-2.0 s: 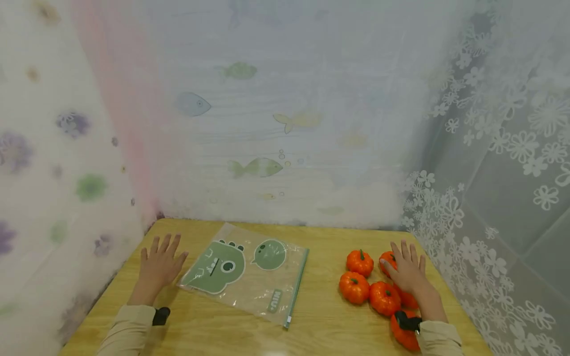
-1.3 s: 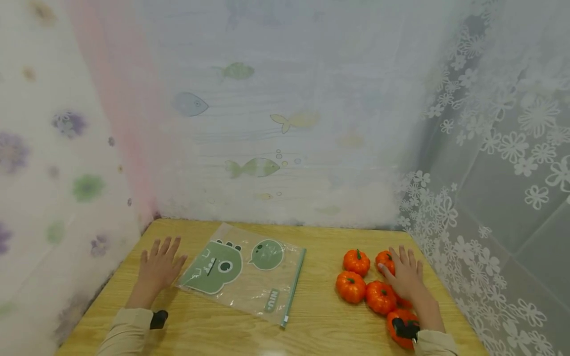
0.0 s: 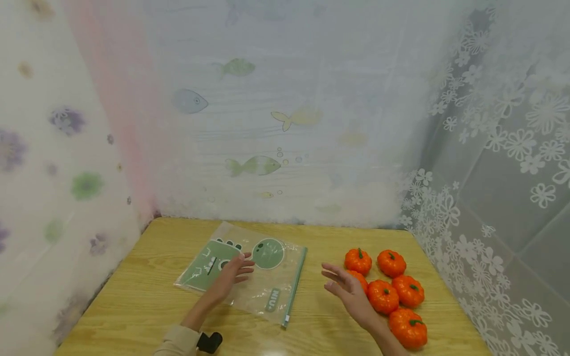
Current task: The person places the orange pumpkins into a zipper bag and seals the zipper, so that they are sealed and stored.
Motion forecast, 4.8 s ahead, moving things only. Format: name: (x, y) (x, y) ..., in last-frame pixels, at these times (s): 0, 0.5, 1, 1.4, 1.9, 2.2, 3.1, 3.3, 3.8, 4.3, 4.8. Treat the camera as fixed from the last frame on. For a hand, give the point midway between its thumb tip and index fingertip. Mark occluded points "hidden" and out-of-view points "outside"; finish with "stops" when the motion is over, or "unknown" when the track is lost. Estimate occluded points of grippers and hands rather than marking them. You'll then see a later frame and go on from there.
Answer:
clear zipper bag with green dinosaur print: (245, 272) (245, 272) (244, 273) (247, 275) (245, 276) (245, 276) (251, 268) (253, 265) (259, 256) (258, 248) (258, 244)
left hand: (245, 255) (268, 263) (275, 268) (285, 274) (285, 270) (281, 269) (275, 252) (270, 244) (259, 234) (237, 227) (231, 226)
right hand: (323, 272) (309, 271) (293, 275) (288, 278) (281, 277) (281, 275) (284, 255) (285, 250) (293, 243) (299, 241) (304, 237)

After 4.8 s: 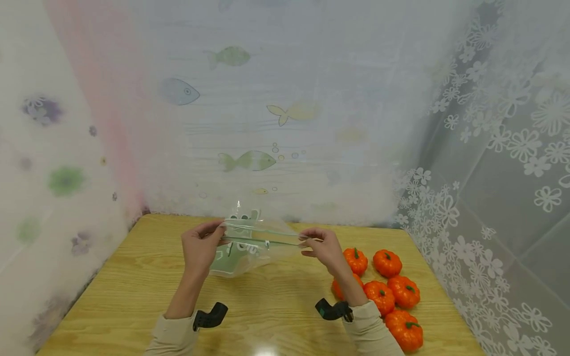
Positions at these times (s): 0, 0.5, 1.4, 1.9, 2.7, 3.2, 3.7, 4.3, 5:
clear zipper bag with green dinosaur print: (251, 244) (255, 249) (251, 249) (250, 251) (249, 255) (244, 260) stops
left hand: (222, 225) (246, 225) (251, 221) (234, 216) (233, 222) (237, 228) stops
right hand: (299, 237) (291, 235) (272, 230) (291, 230) (289, 235) (289, 237) (310, 248) (337, 263) (350, 276)

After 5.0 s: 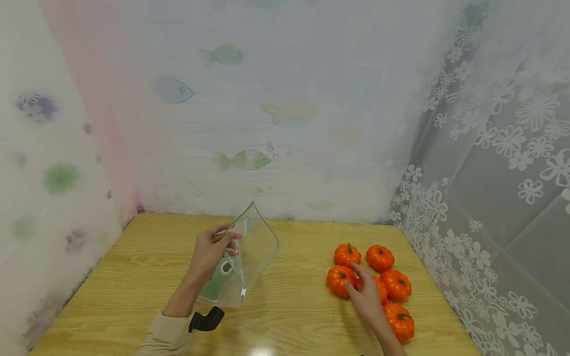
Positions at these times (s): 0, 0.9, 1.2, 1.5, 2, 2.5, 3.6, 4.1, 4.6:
clear zipper bag with green dinosaur print: (239, 259) (239, 260) (244, 271) (248, 278) (256, 291) (259, 283) (254, 293) stops
small orange pumpkin: (341, 281) (330, 275) (338, 284) (344, 289) (358, 297) (361, 288) (345, 299) (347, 299) (351, 306)
left hand: (231, 228) (234, 230) (239, 240) (243, 247) (249, 259) (254, 248) (253, 255) (254, 256) (258, 258)
right hand: (345, 271) (333, 273) (336, 278) (337, 280) (343, 285) (341, 280) (327, 288) stops

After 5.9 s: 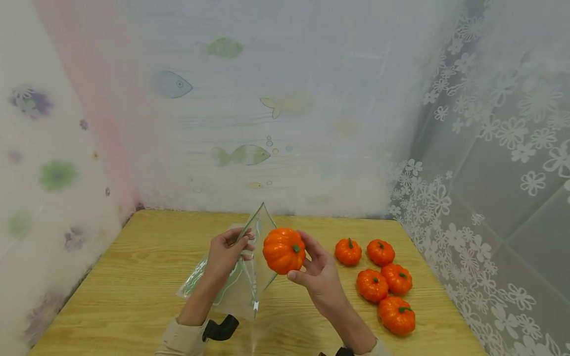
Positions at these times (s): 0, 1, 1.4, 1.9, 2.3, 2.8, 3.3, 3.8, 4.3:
small orange pumpkin: (284, 250) (275, 243) (279, 247) (279, 253) (278, 253) (278, 253) (278, 252) (273, 253) (250, 277)
right hand: (288, 249) (276, 242) (278, 246) (277, 251) (275, 251) (274, 251) (273, 250) (274, 250) (276, 244)

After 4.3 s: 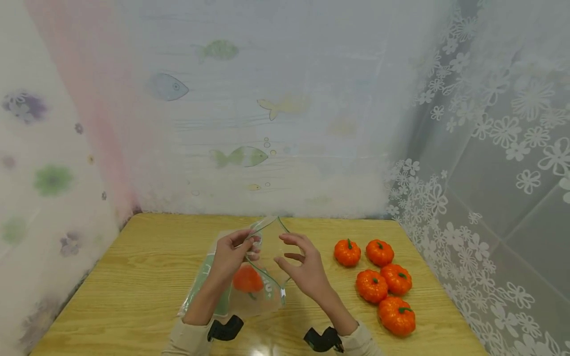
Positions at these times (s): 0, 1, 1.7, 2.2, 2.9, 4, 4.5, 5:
clear zipper bag with green dinosaur print: (241, 270) (248, 259) stops
small orange pumpkin: (248, 280) (244, 269) stops
small orange pumpkin: (347, 252) (347, 252) (347, 252) (338, 248) (326, 245) (312, 241) (308, 237) (303, 233)
left hand: (253, 234) (246, 223) (250, 223) stops
right hand: (274, 247) (311, 231) (340, 234) (340, 241) (324, 243) (310, 241) (308, 237) (303, 233)

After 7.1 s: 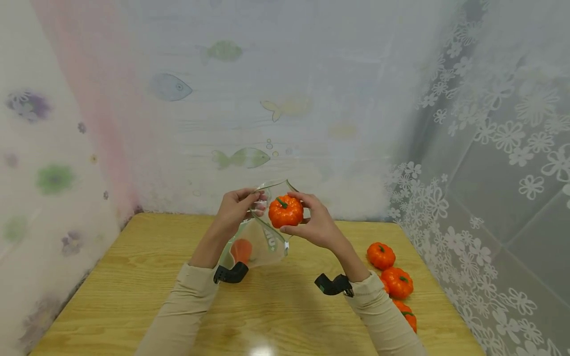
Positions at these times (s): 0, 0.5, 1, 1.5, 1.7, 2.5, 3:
clear zipper bag with green dinosaur print: (258, 230) (258, 231) (259, 233) (257, 230) (257, 230) (261, 238) (271, 253)
small orange pumpkin: (241, 250) (241, 251) (243, 254) (240, 252) (240, 251) (243, 260) (252, 281)
small orange pumpkin: (286, 212) (283, 215) (284, 218) (280, 217) (281, 218) (279, 240) (267, 276)
left hand: (260, 192) (260, 195) (261, 196) (258, 195) (259, 194) (261, 201) (268, 212)
right hand: (281, 211) (279, 214) (280, 217) (278, 217) (278, 217) (284, 223) (298, 235)

